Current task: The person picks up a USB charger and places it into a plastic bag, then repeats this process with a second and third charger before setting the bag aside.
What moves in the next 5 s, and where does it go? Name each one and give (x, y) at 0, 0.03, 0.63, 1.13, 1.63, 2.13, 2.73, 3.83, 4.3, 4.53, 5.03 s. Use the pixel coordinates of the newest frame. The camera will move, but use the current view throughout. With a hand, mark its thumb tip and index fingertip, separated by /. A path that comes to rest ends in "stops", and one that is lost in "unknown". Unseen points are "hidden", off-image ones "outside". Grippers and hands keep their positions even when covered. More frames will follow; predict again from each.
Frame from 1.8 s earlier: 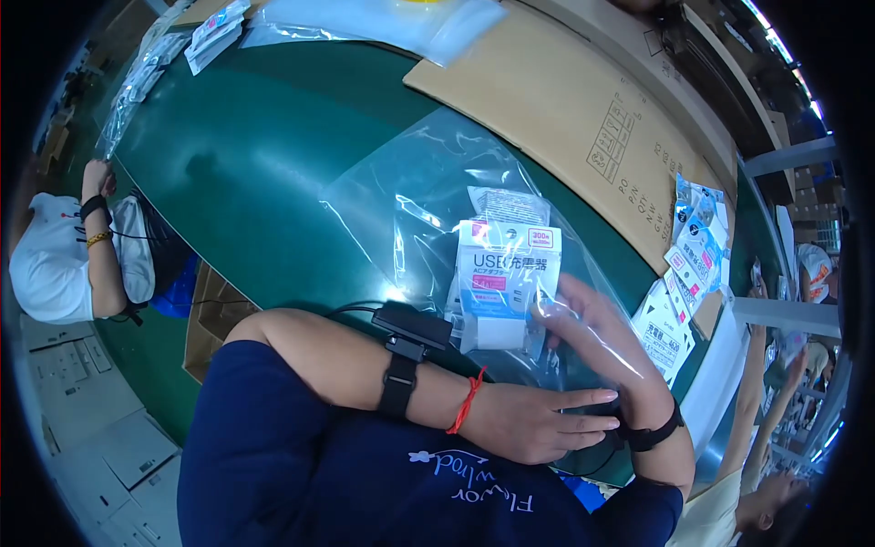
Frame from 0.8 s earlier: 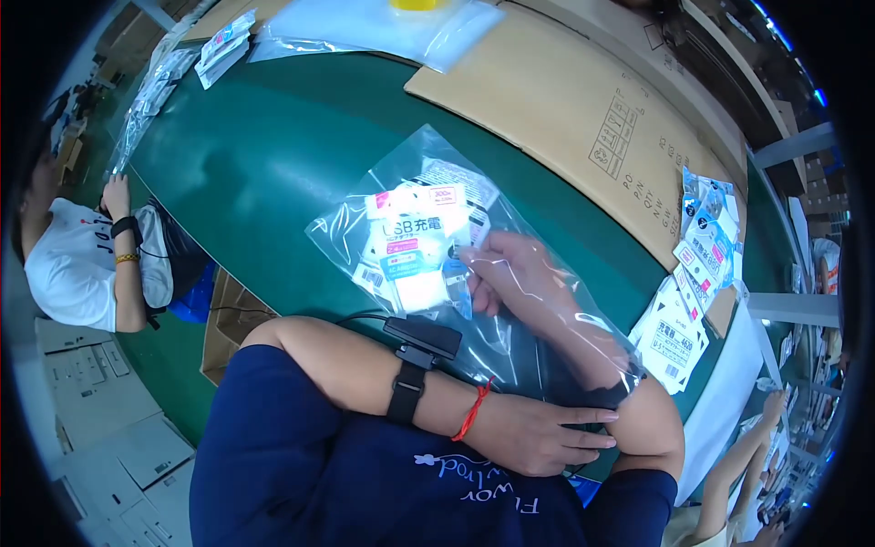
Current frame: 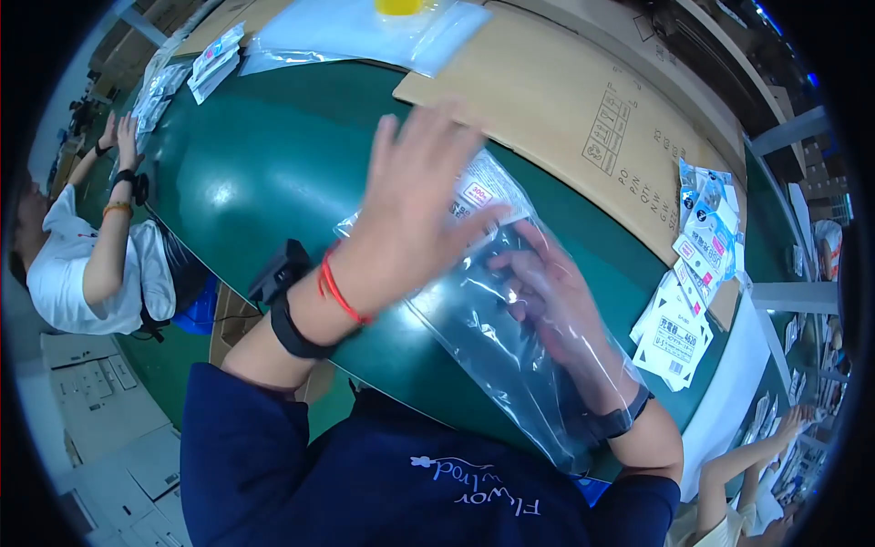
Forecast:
clear plastic bag: (492, 301) (491, 301) (517, 287) (509, 274) (498, 274) (393, 274) (387, 316) (398, 252) stops
stack of USB charger packets: (476, 202) (463, 212) (447, 221) (449, 220) (436, 230) (278, 220) (318, 217) stops
stack of USB charger packets: hidden hidden hidden hidden hidden hidden hidden (306, 291) (357, 287) (374, 285) (417, 268)
left hand: (493, 208)/(477, 131) (478, 202)/(456, 127) (428, 178)/(429, 146) (544, 323)/(582, 271) (557, 336)/(590, 278) (351, 271)/(334, 196) (401, 344)/(396, 282) (320, 331)/(313, 294) (345, 307)/(357, 278) (360, 300)/(374, 275) (383, 268)/(424, 244)
right hand: (516, 260)/(509, 230) (517, 259)/(511, 228) (505, 237)/(493, 244) (501, 248)/(486, 248) (512, 263)/(501, 230) (497, 332)/(471, 306) (549, 192)/(544, 168) (553, 155)/(555, 118) (572, 169)/(568, 159) (529, 151)/(523, 146) (547, 179)/(520, 150)

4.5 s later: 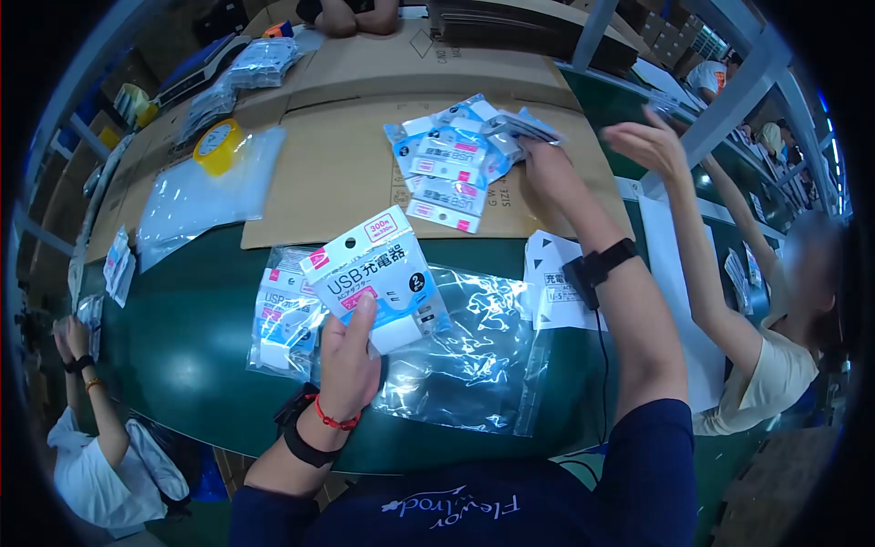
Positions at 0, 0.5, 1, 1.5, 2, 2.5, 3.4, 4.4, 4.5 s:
clear plastic bag: (417, 353) (417, 353) (417, 353) (417, 353) (417, 353) (417, 353) (430, 254) (406, 272) (411, 268)
stack of USB charger packets: (376, 284) (418, 267) (490, 283) (499, 241) (501, 238) (505, 246) (601, 333) (432, 273) (413, 261)
left hand: (361, 299)/(376, 274) (385, 268)/(425, 244) (466, 282)/(474, 229) (479, 242)/(479, 209) (485, 252)/(481, 225) (482, 243)/(477, 210) (524, 305)/(512, 296) (544, 388)/(552, 370) (547, 397)/(555, 381)
right hand: (529, 152)/(523, 147) (547, 180)/(520, 151) (543, 322)/(525, 238) (509, 243)/(514, 201) (519, 238)/(520, 197) (534, 222)/(525, 195) (595, 309)/(588, 277) (427, 257)/(418, 237) (411, 233)/(409, 218)

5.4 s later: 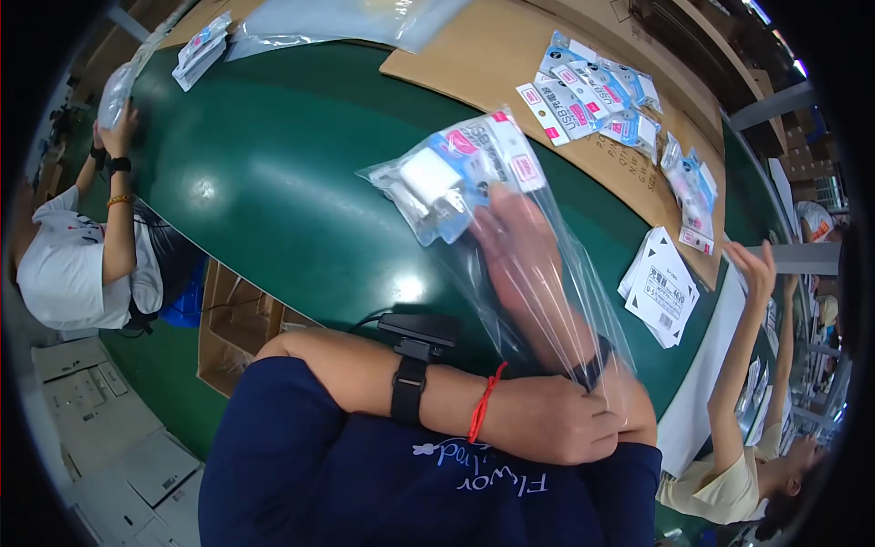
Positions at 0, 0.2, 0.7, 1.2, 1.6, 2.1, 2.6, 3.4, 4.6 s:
clear plastic bag: (506, 253) (511, 248) (477, 244) (499, 229) (499, 221) (503, 245) stops
stack of USB charger packets: (462, 171) (455, 172) (426, 140) (399, 139) stops
stack of USB charger packets: hidden hidden hidden hidden (601, 84) (561, 105) (549, 168) (556, 189) (567, 258)
left hand: (581, 435)/(594, 423) (592, 415)/(618, 393) (476, 178)/(491, 131) (545, 311)/(577, 265) (567, 305)/(591, 264) (559, 189)/(552, 144) (539, 189)/(547, 172) (530, 168)/(553, 181) (529, 213)/(565, 212)
right hand: (512, 194)/(491, 191) (499, 198)/(481, 192) (533, 281)/(516, 259) (648, 208)/(647, 199) (609, 135)/(596, 105) (591, 184)/(576, 119) (576, 133)/(567, 95) (621, 152)/(639, 96) (589, 302)/(586, 267)

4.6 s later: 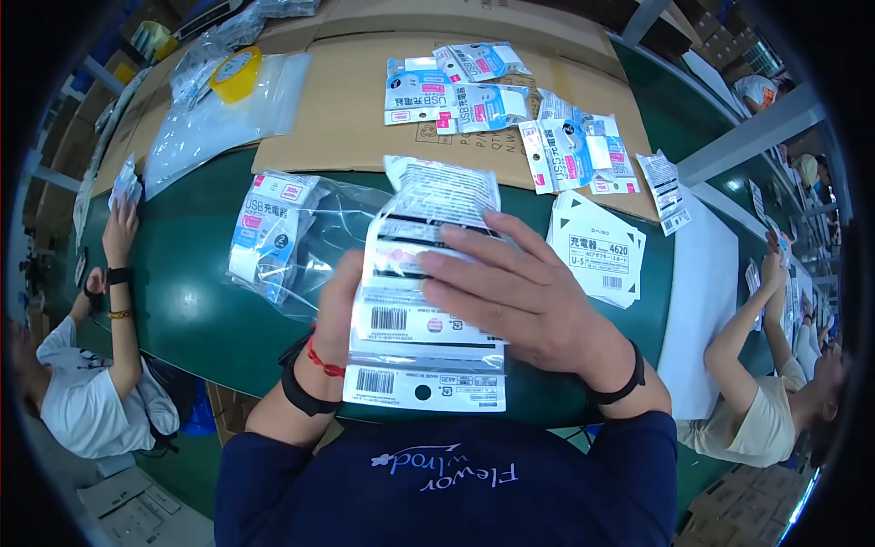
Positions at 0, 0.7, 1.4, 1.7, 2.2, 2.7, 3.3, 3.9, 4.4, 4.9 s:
clear plastic bag: (349, 246) (349, 246) (349, 246) (349, 246) (349, 246) (349, 246) (349, 246) (373, 279) (360, 287) (354, 280)
stack of USB charger packets: (427, 280) (405, 261) (408, 263) (403, 257) (402, 283) (417, 279) (607, 255) (531, 346) (479, 334) (430, 318)
USB charger packet: (663, 191) (663, 191) (661, 168) (706, 196) (391, 386) (404, 318) hidden hidden hidden hidden
left hand: (373, 257)/(421, 234) (370, 248)/(392, 204) (375, 251)/(393, 205) (370, 246)/(383, 197) (380, 282)/(416, 204) (429, 287)/(419, 208) (456, 323)/(451, 304) (464, 347)/(460, 341) (458, 412)/(457, 396) (501, 390)/(511, 405)
right hand: (469, 312)/(434, 286) (652, 198)/(639, 158) (680, 212)/(678, 199) (734, 180)/(734, 167) (517, 330)/(501, 310) (495, 281)/(521, 196) (631, 248)/(623, 218) (538, 331)/(527, 311) (488, 318)/(475, 298) (445, 292)/(436, 277)

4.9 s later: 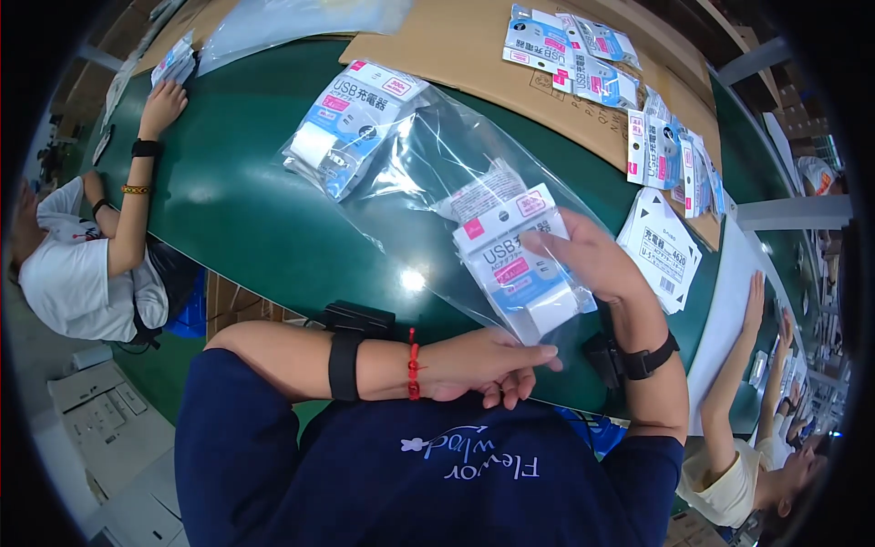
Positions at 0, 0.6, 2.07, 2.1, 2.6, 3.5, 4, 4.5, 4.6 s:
clear plastic bag: (437, 198) (437, 215) (503, 217) stops
stack of USB charger packets: (520, 260) (487, 221) (432, 188) stops
stack of USB charger packets: hidden hidden (660, 154) (660, 151) (522, 136) (492, 161) (555, 253) (595, 252) (594, 253)
left hand: (548, 357)/(547, 376) (560, 360)/(558, 384) (555, 295)/(574, 288) (554, 295)/(573, 286) (515, 209)/(498, 128) (467, 185)/(468, 146) (535, 220)/(535, 204) (570, 239)/(561, 189) (574, 242)/(565, 189)
right hand: (527, 240)/(512, 224) (518, 241)/(512, 228) (633, 210)/(644, 177) (633, 207)/(644, 173) (573, 301)/(566, 232) (623, 122)/(600, 92) (631, 204)/(624, 145) (621, 256)/(639, 178) (627, 252)/(642, 180)

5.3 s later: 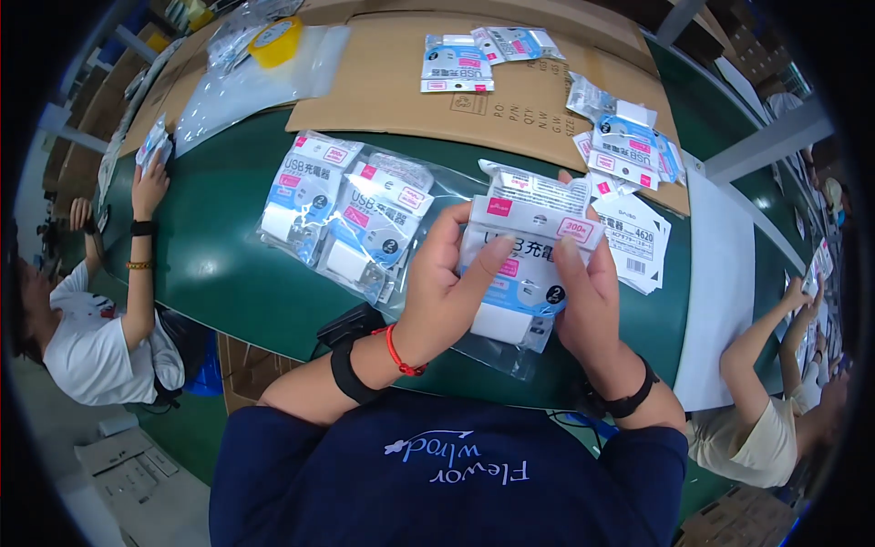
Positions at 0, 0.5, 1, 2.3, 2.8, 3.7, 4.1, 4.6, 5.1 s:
clear plastic bag: (410, 253) (410, 253) (427, 236) (383, 232) (382, 230) (314, 235) (201, 199) (178, 151) (178, 151)
stack of USB charger packets: (304, 194) (304, 194) (304, 194) (304, 194) (304, 194) (247, 191) (171, 189) hidden hidden
stack of USB charger packets: (526, 260) (621, 246) (565, 326) (442, 251) (407, 234) (319, 199) (210, 194) hidden hidden
left hand: (512, 250)/(497, 207) (506, 297)/(492, 286) (498, 298)/(494, 293) (517, 358)/(540, 328) (525, 360)/(544, 331) (369, 198)/(373, 157) (228, 175)/(232, 144) (261, 108)/(258, 83) (289, 73)/(285, 79)
right hand: (565, 235)/(560, 185) (645, 222)/(637, 203) (562, 304)/(547, 278) (474, 256)/(467, 257) (437, 242)/(439, 257) (485, 283)/(463, 269) (502, 265)/(478, 255) (504, 250)/(480, 245) (507, 258)/(481, 251)

